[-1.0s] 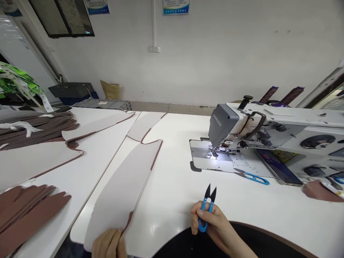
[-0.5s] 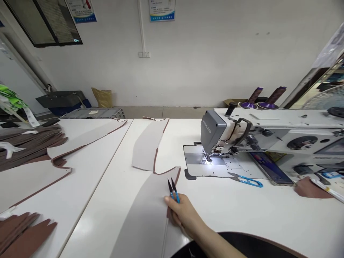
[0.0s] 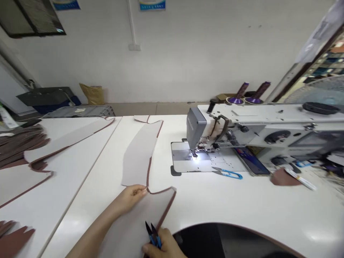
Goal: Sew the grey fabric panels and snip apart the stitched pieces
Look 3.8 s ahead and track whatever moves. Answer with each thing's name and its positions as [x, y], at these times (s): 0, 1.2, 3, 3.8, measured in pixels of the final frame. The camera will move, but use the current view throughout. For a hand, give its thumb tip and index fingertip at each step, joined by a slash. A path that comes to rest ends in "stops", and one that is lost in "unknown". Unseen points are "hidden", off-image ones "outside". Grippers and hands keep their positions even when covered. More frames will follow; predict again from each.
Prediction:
blue thread snips: hidden [156, 210] [176, 223] [168, 196]
grey fabric panel with brown trim: [134, 226] [148, 239] [101, 175] [101, 175]
grey fabric panel with brown trim: [141, 154] [141, 154] [154, 197] [161, 229]
left hand: [146, 190]/[148, 190] [144, 217]/[151, 211] [155, 171]/[154, 170] [153, 204]/[160, 204]

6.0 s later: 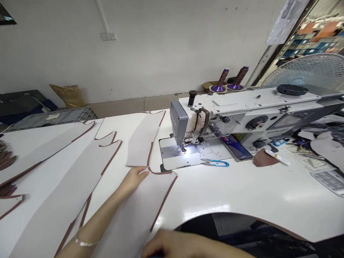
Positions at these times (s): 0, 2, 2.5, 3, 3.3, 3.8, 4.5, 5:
blue thread snips: hidden [159, 161] [139, 198] [149, 195] [156, 194] [150, 201] [146, 201] [155, 157]
grey fabric panel with brown trim: [137, 215] [41, 191] [55, 207] stops
grey fabric panel with brown trim: [144, 140] [144, 171] [133, 177] [141, 212] [144, 233] [142, 238] [141, 236] [137, 228]
left hand: [149, 171]/[150, 172] [70, 134]/[67, 135] [146, 145]/[143, 152] [146, 178]/[147, 178] [136, 204]/[142, 203] [137, 208]/[145, 203] [136, 206]/[144, 201] [110, 225]/[118, 215]

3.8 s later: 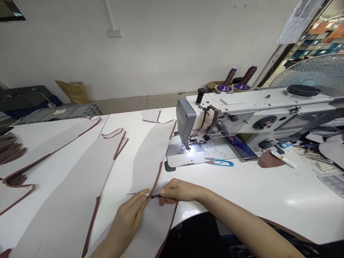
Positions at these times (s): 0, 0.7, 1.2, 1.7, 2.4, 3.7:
blue thread snips: [156, 196] [152, 196] [160, 155] [160, 158] [166, 228] [160, 201]
grey fabric panel with brown trim: [150, 229] [150, 227] [145, 220] [85, 178] [82, 183] [82, 183]
grey fabric panel with brown trim: [150, 156] [150, 156] [146, 164] [147, 172] [147, 198] [155, 235]
left hand: [144, 202]/[151, 198] [142, 200]/[151, 196] [119, 217]/[126, 208] [90, 128]/[84, 133] [151, 167]/[151, 167] [142, 209]/[154, 204]
right hand: [159, 192]/[161, 207] [157, 194]/[161, 206] [159, 162]/[160, 162] [160, 164]/[162, 164] [162, 227]/[162, 240] [163, 197]/[168, 206]

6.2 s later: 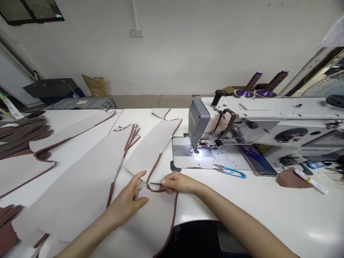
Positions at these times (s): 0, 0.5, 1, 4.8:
blue thread snips: [157, 184] [157, 185] [156, 186] [165, 233]
grey fabric panel with brown trim: [145, 226] [146, 225] [147, 222] [90, 171]
grey fabric panel with brown trim: [150, 150] [150, 150] [150, 150] [152, 199]
left hand: [148, 197]/[143, 172] [150, 199]/[146, 173] [149, 197]/[147, 173] [162, 171]/[162, 168]

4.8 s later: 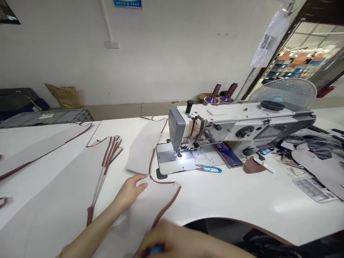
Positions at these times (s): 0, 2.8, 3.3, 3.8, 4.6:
blue thread snips: [155, 249] [152, 169] [131, 202] [160, 236] [149, 218]
grey fabric panel with brown trim: [140, 215] [35, 193] [55, 217] stops
grey fabric panel with brown trim: [144, 147] [139, 176] [135, 177] [139, 224] [148, 255]
left hand: [148, 183]/[148, 180] [53, 137]/[48, 140] [144, 149]/[142, 156] [137, 195]/[140, 195] [136, 229]/[142, 222]
right hand: outside [152, 173]/[155, 174] [126, 207]/[126, 206] [157, 235]/[153, 243] [153, 217]/[159, 226]

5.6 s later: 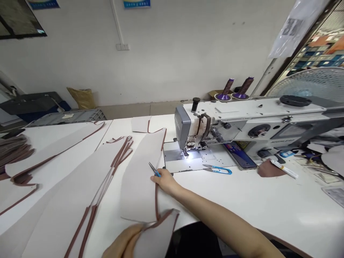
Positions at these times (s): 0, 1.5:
grey fabric panel with brown trim: [156, 238] [80, 178]
grey fabric panel with brown trim: [142, 176] [141, 184]
left hand: [138, 240]/[146, 230] [153, 156]/[153, 157]

